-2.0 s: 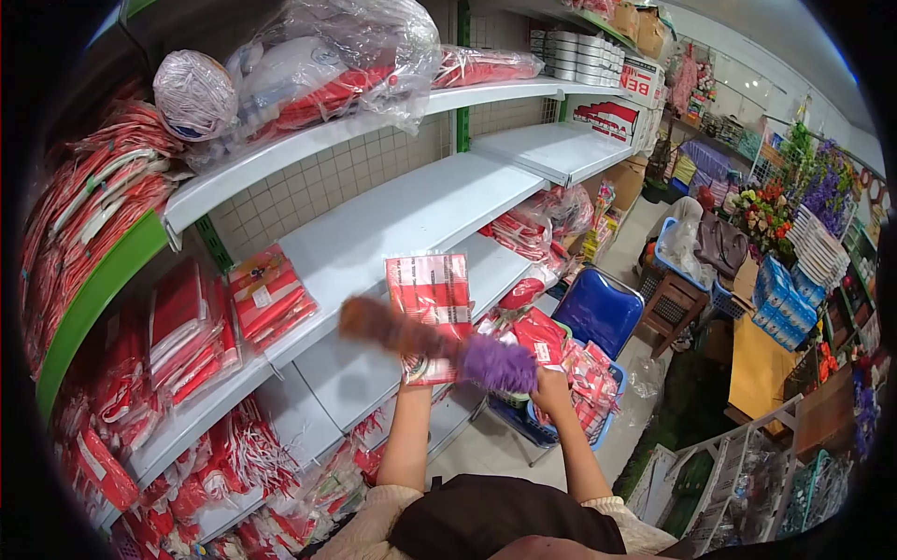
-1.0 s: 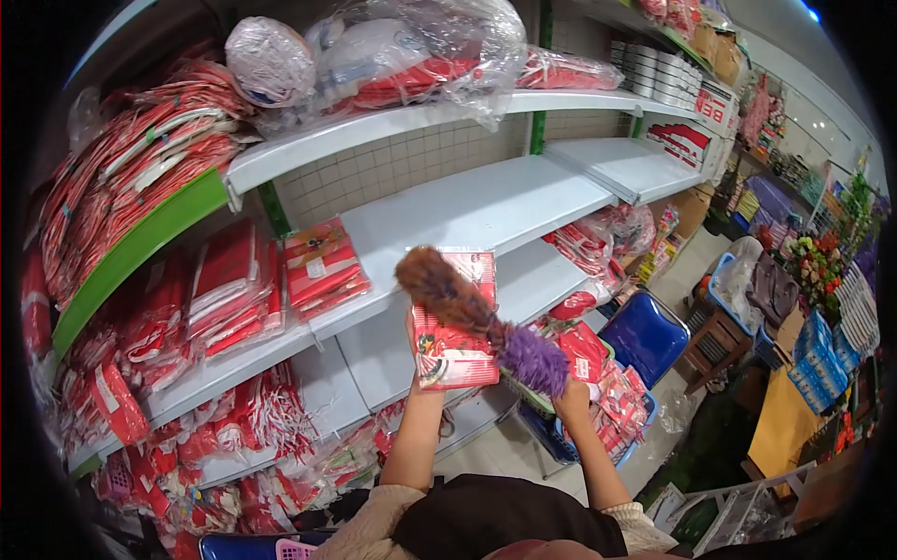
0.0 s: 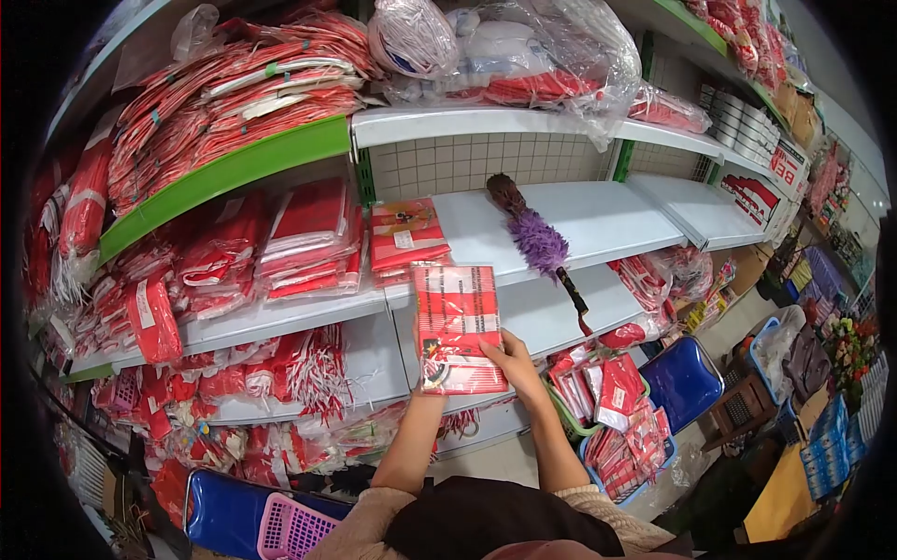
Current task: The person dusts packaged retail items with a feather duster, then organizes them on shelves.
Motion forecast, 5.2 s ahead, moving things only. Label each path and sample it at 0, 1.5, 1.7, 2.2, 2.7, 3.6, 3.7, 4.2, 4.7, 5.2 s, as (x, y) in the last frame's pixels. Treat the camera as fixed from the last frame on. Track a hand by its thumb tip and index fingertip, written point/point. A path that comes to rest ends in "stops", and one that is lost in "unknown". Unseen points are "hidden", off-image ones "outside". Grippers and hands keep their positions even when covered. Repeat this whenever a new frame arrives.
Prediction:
purple and brown feather duster: (537, 241) (550, 307) (566, 332) (604, 358) (620, 373) (587, 336) (593, 310) (565, 246) stops
red flag packet with gold eagle: (458, 329) hidden hidden hidden hidden hidden hidden hidden (495, 322) (432, 224)
right hand: (484, 343)/(486, 331) (545, 379)/(559, 365) (575, 397)/(585, 393) (601, 429)/(607, 431) (604, 445)/(609, 450) (599, 406)/(616, 398) (603, 381)/(622, 370) (586, 285)/(587, 265) (533, 326)/(536, 315) (457, 225)/(460, 217)

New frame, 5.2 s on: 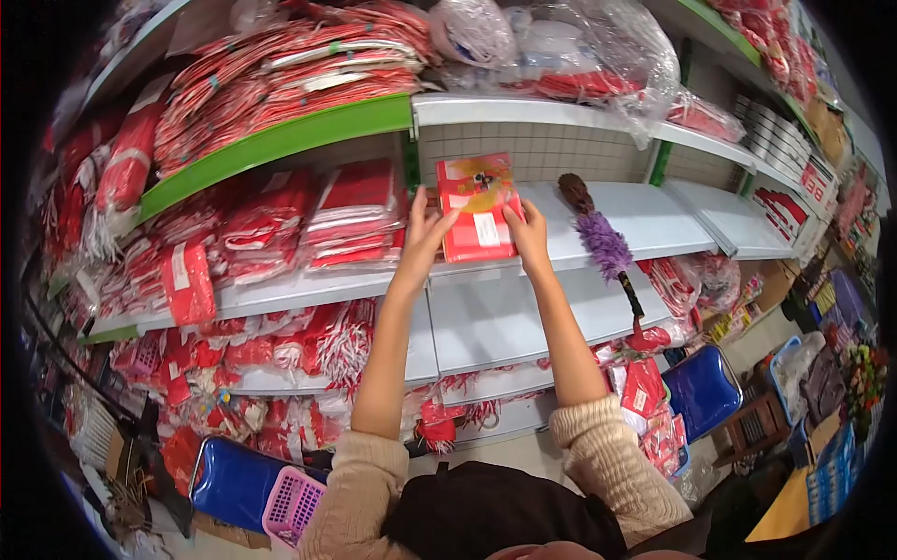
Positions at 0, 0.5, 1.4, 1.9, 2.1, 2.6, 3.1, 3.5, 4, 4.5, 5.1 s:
red flag packet with gold eagle: (478, 207) (447, 213) stops
left hand: (449, 213)/(432, 195) (441, 232)/(411, 217) (438, 232)/(410, 218) (455, 239)/(413, 218) (463, 246)/(423, 220) (604, 334)/(602, 315) (666, 433)/(671, 420) (638, 455)/(642, 444) (640, 447)/(642, 441) (632, 460)/(633, 455) (627, 464)/(629, 453)
right hand: (504, 209)/(506, 203) (465, 214)/(479, 203) (476, 216)/(486, 205) (484, 214)/(491, 206) (497, 238)/(505, 224) (621, 338)/(623, 327) (668, 446)/(669, 442) (643, 485)/(640, 484) (630, 461)/(633, 468) (621, 476)/(621, 479) (632, 481)/(628, 484)

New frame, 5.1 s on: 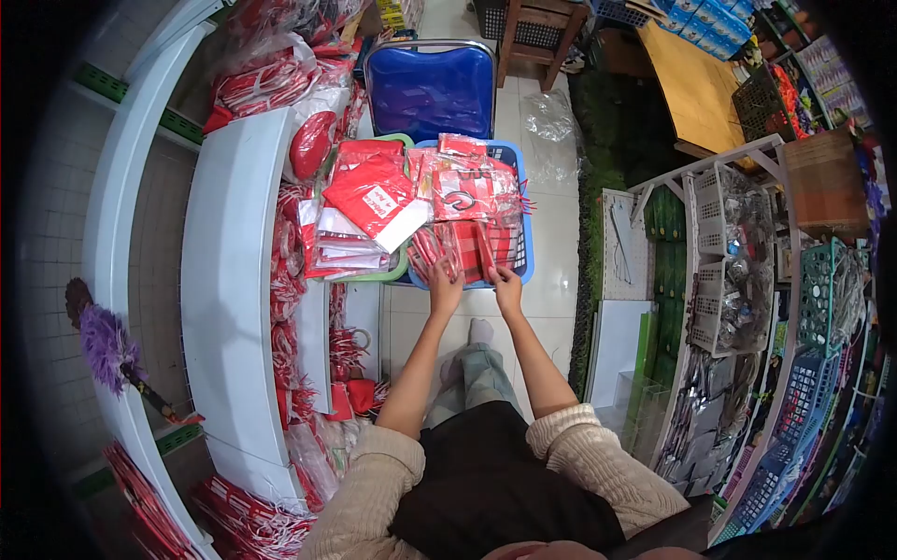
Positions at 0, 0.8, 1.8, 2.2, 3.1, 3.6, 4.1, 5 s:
purple and brown feather duster: (106, 347) (106, 347) (106, 347) (104, 354) (231, 377) (214, 324) (190, 318) (92, 410)
red flag packet with gold eagle: (485, 252) (470, 293) (187, 520) (186, 513) (164, 473) (181, 469) (181, 481) (184, 499)
left hand: (460, 268)/(445, 256) (403, 332)/(398, 295) (193, 538)/(172, 517) (191, 529)/(172, 512) (180, 492)/(165, 476) (185, 493)/(169, 465) (185, 505)/(168, 477) (187, 525)/(166, 495)
right hand: (489, 268)/(491, 268) (531, 390)/(560, 330) (229, 523)/(244, 515) (117, 417)/(98, 400) (293, 369)/(282, 352) (308, 338)/(290, 318) (290, 347)/(276, 327) (119, 426)/(93, 422)

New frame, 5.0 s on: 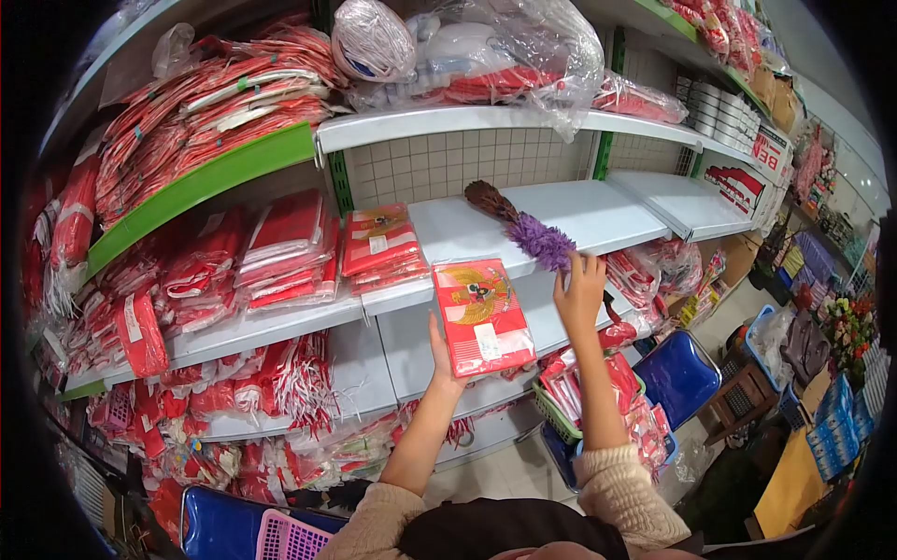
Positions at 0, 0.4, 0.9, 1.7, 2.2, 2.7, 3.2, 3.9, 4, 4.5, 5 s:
purple and brown feather duster: (540, 241) (544, 243) (544, 243) (563, 300) (549, 340) (582, 327) (560, 334) (547, 252) stops
red flag packet with gold eagle: (482, 316) (500, 319) (493, 329) (479, 335) (486, 337) (489, 336) (478, 343) (463, 346) (460, 348) (471, 335) (431, 232)
left hand: (438, 310)/(470, 296) (461, 317)/(475, 305) (462, 324)/(493, 310) (447, 334)/(475, 316) (454, 325)/(482, 309) (456, 327)/(483, 310) (444, 333)/(471, 315) (429, 337)/(456, 319) (427, 338)/(453, 319) (452, 323)/(486, 307) (397, 216)/(424, 213)
right hand: (563, 275)/(571, 255) (540, 334)/(543, 324) (489, 390)/(486, 366) (571, 364)/(582, 353) (592, 393)/(598, 374) (611, 389)/(618, 375) (597, 394)/(604, 378) (588, 296)/(590, 281) (583, 279)/(584, 268) (488, 394)/(473, 352) (455, 283)/(427, 259)

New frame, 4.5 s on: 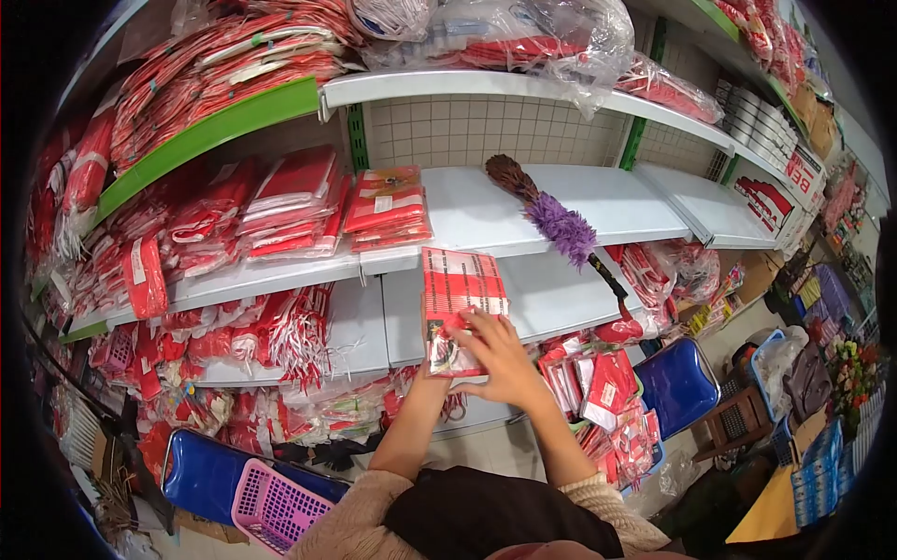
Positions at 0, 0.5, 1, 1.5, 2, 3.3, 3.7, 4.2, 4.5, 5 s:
red flag packet with gold eagle: (464, 307) (437, 197) (386, 189) (381, 193) (389, 195) (392, 205) stops
left hand: (441, 290)/(479, 279) (398, 176)/(428, 176) (371, 207)/(357, 194) (365, 229)/(340, 209) (361, 232)/(337, 211) (619, 425)/(627, 413) (609, 462)/(614, 457) (589, 466)/(587, 459) (585, 464)/(581, 462) (597, 481)/(589, 489)
right hand: (470, 370)/(458, 324) (450, 250)/(422, 221) (372, 224)/(374, 204) (387, 208)/(398, 184) (409, 204)/(426, 197) (610, 437)/(622, 430) (610, 482)/(615, 480) (591, 470)/(589, 472) (588, 468)/(588, 471) (629, 495)/(627, 494)

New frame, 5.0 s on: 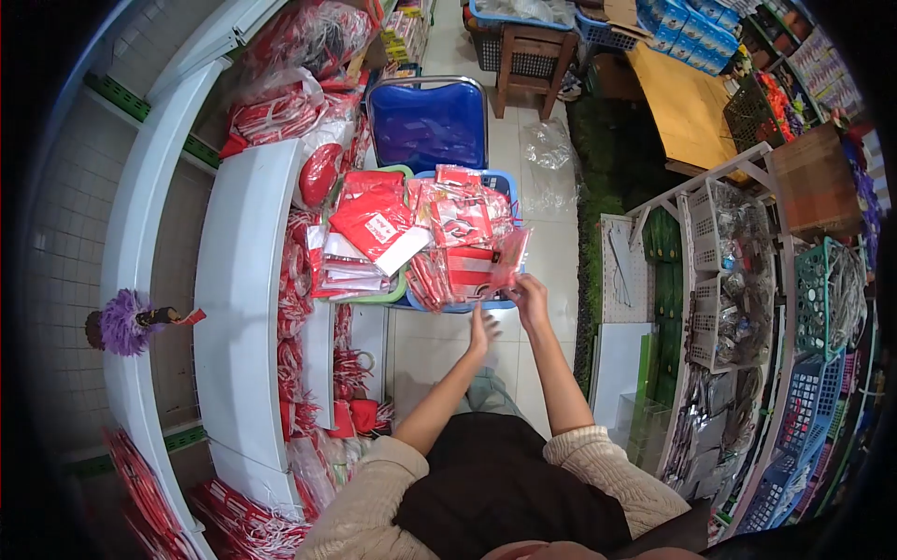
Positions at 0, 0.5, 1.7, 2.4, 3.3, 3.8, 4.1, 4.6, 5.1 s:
purple and brown feather duster: (130, 322) (130, 322) (130, 322) (122, 323) (256, 370) (272, 298) (292, 349) (305, 290) (197, 368)
red flag packet with gold eagle and white end: (510, 260) (514, 248) (217, 468) (211, 500) (204, 488) (212, 478) (211, 480) (204, 463) (205, 494)
left hand: (478, 302)/(486, 306) (467, 263)/(477, 251) (207, 480)/(197, 449) (199, 513)/(186, 486) (190, 498)/(181, 477) (190, 494)/(180, 460) (188, 494)/(180, 462) (190, 486)/(181, 450) (199, 513)/(187, 486)
right hand: (519, 278)/(515, 280) (583, 281)/(570, 273) (254, 487)/(246, 462) (136, 363)/(113, 349) (318, 398)/(306, 374) (356, 376)/(356, 346) (375, 392)/(376, 372) (395, 376)/(417, 368) (255, 419)/(252, 390)

